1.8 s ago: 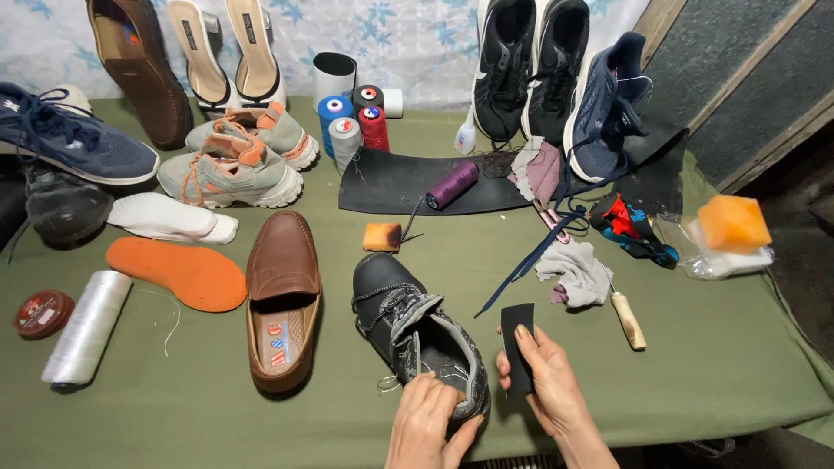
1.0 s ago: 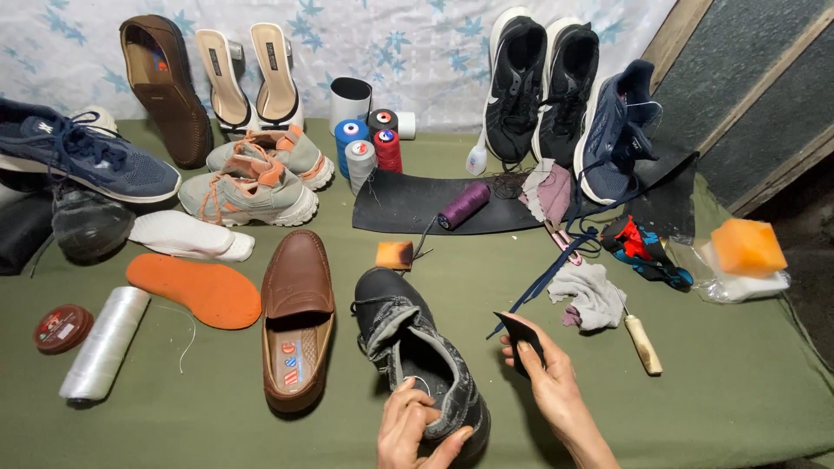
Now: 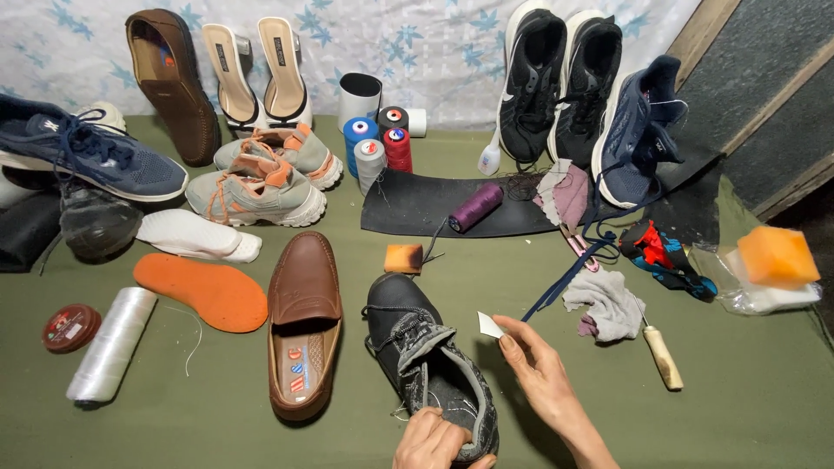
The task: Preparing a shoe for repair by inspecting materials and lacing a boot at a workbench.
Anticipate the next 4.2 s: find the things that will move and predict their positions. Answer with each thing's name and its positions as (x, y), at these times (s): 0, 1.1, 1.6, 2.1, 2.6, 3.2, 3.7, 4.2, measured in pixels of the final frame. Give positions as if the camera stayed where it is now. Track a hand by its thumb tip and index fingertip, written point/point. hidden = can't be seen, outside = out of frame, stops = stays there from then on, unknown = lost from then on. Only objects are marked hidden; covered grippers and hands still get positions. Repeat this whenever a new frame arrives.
small black rectangular patch: (495, 330) (499, 355) (514, 358) (503, 326) (494, 283) (501, 269) (527, 224) (516, 219)
left hand: (489, 438)/(461, 448) (484, 459)/(453, 457) (490, 450)/(470, 435) (489, 453)/(466, 438) (462, 443)/(474, 438) (457, 423)/(466, 439) unknown
right hand: (505, 339)/(492, 322) (507, 347)/(492, 343) (510, 361)/(499, 344) (503, 328)/(498, 325) (495, 292)/(502, 271) (501, 280)/(511, 254) (528, 235)/(540, 217) (493, 286)/(501, 247)

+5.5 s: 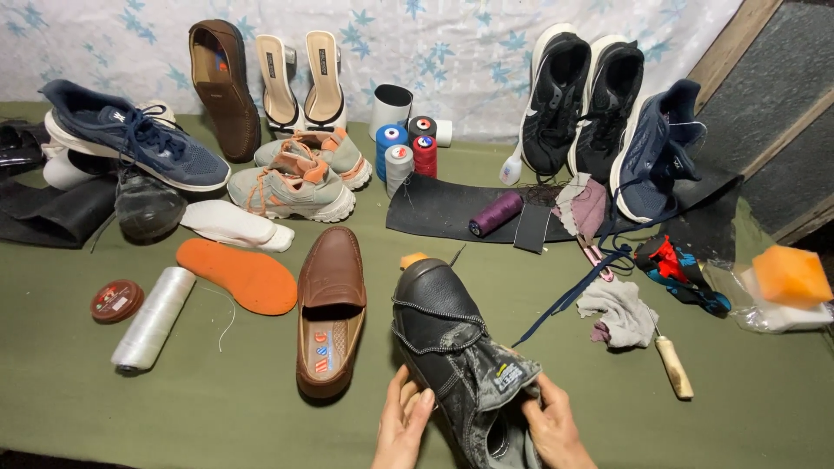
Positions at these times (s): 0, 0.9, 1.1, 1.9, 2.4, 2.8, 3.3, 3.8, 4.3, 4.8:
black safety shoe: (463, 362) (520, 346) (518, 343) (530, 340) (505, 333) (475, 330) (454, 318) (497, 314) (514, 331) (496, 330)
black speckled shoelace: (440, 326) (457, 366) (473, 365) (442, 384) (411, 397) (411, 397) (411, 397) (496, 321) (562, 312) (514, 343)
left hand: (426, 393)/(406, 366) (526, 370)/(465, 297) (536, 362)/(478, 302) (473, 372)/(454, 358) (405, 430)/(400, 438) (427, 414)/(396, 341) (430, 277)/(410, 224) (484, 264)/(449, 216) (479, 270)/(455, 219) (491, 293)/(483, 237)

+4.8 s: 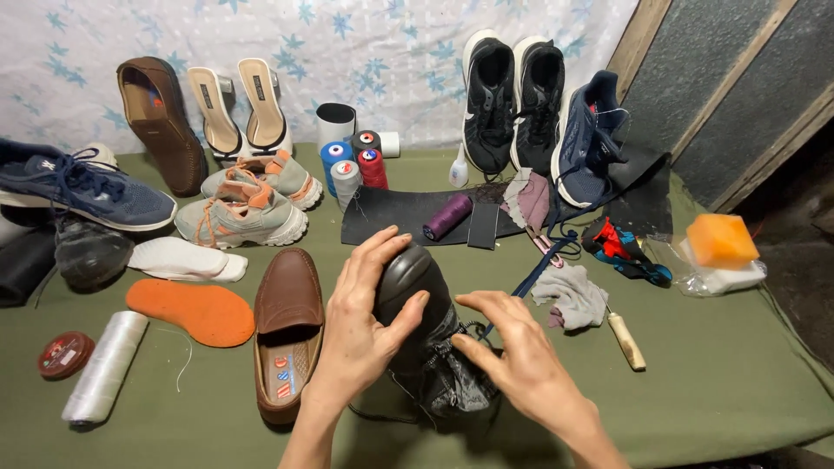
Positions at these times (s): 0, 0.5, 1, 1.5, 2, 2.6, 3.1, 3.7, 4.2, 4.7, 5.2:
black safety shoe: (427, 328) (426, 328) (419, 320) (396, 328) (431, 347) (448, 352) stops
black speckled shoelace: (459, 339) (455, 338) (439, 347) (421, 353) (425, 304) (441, 309) (434, 305) (432, 292) (422, 256) (422, 187) (428, 178)
left hand: (421, 294)/(409, 241) (417, 297)/(404, 231) (430, 368)/(418, 365) (400, 367)/(396, 377) (410, 311)/(407, 323) (425, 314)/(424, 321) (336, 289)/(345, 287) (250, 193)/(262, 193) (370, 167)/(382, 153) (430, 117)/(423, 171) (431, 65)/(440, 84)
right hand: (457, 339)/(455, 303) (453, 340)/(460, 326) (460, 348)/(467, 332) (452, 358)/(437, 346) (444, 296)/(439, 302) (459, 305)/(461, 314) (528, 269)/(518, 280) (596, 199)/(581, 199) (513, 122)/(488, 118) (438, 115)/(447, 54) (418, 236)/(419, 256)

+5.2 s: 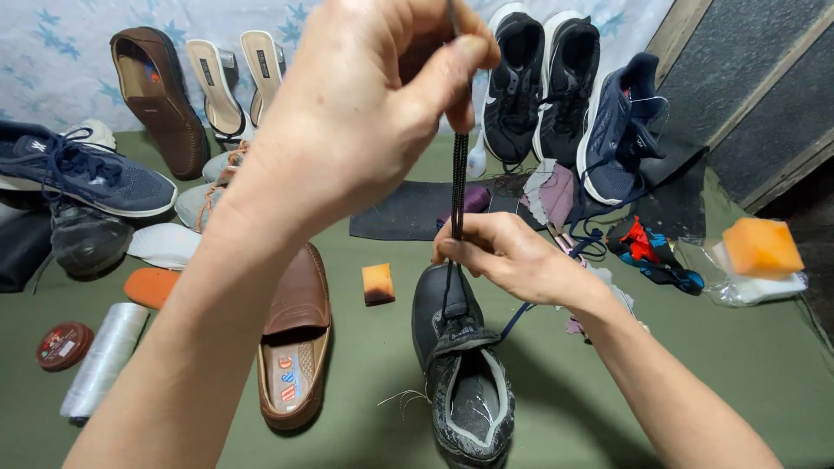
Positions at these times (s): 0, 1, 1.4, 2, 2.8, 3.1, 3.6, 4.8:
black safety shoe: (461, 365) (461, 365) (461, 365) (461, 365) (461, 365) (466, 356) (454, 344) (463, 360)
black speckled shoelace: (457, 182) (452, 199) (434, 180) (433, 166) (404, 199) (402, 252) (405, 264) (417, 277)
left hand: (479, 50)/(489, 75) (472, 3)/(454, 73) (437, 64)/outside (437, 195)/(439, 200) (382, 133)/(360, 126) (443, 321)/(450, 304) (459, 392)/(465, 384) (416, 307)/(419, 323)
right hand: (440, 244)/(440, 265) (447, 119)/(449, 160) (443, 119)/(401, 132) (449, 118)/(418, 118) (466, 286)/(453, 280) (466, 320)/(462, 315) (475, 363)/(469, 355) (476, 313)/(471, 313)

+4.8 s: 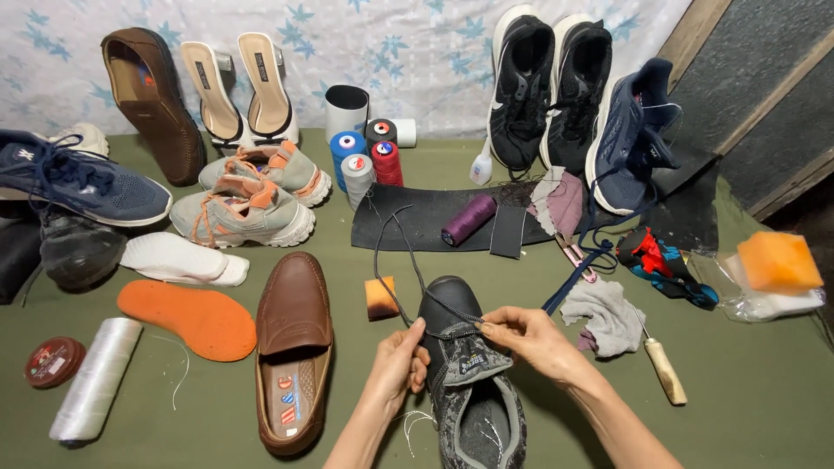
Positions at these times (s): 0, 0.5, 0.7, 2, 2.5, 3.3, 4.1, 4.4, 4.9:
black speckled shoelace: (424, 293) (427, 284) (427, 286) (472, 212) (488, 196) (492, 184) (488, 168) (449, 243) (451, 266)
left hand: (422, 322)/(424, 338) (428, 319)/(422, 325) (425, 316)/(422, 317) (475, 296)/(488, 282) (482, 282)/(494, 300) (481, 279)/(506, 275) (479, 268)/(451, 286) (446, 242)/(445, 248) (438, 234)/(421, 221)
right hand: (484, 329)/(478, 329) (483, 304)/(474, 313) (485, 299)/(475, 308) (456, 95)/(428, 82) (469, 35)/(427, 21) outside/(438, 15) outside (465, 266)/(460, 254) (466, 292)/(457, 296)

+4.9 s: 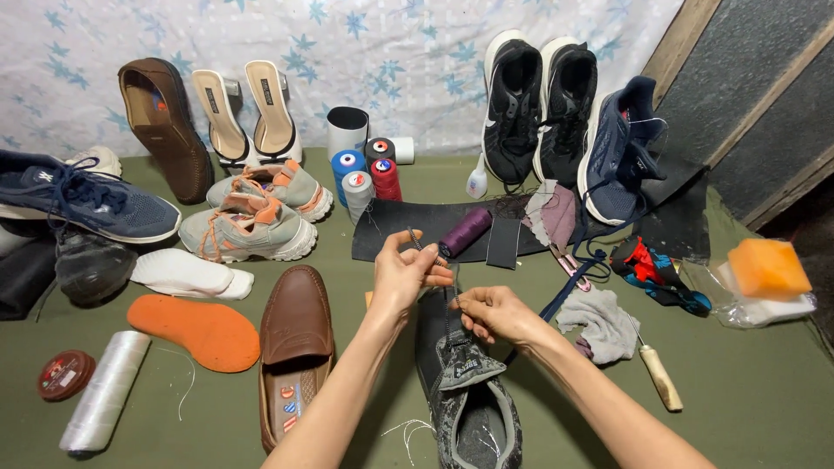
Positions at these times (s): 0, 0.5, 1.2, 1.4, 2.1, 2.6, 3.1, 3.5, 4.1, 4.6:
black speckled shoelace: (446, 278) (459, 284) (459, 317) (450, 326) (452, 321) (420, 314) (461, 314) (443, 295) (448, 335) (448, 335)
left hand: (433, 248)/(417, 236) (471, 305)/(459, 282) (453, 331)/(453, 329) (448, 318)/(452, 326) (441, 310)/(444, 303) (369, 291)/(373, 268) (457, 338)/(447, 337) (392, 298)/(395, 302) (451, 379)/(434, 331) (449, 405)/(451, 407)
right hand: (461, 304)/(453, 308) (451, 301)/(462, 323) (462, 323)/(450, 311) (464, 321)/(461, 317) (458, 322)/(460, 317) (454, 317)/(453, 315) (457, 320)/(458, 310) (499, 303)/(490, 296) (512, 358)/(506, 302) (492, 382)/(476, 327)

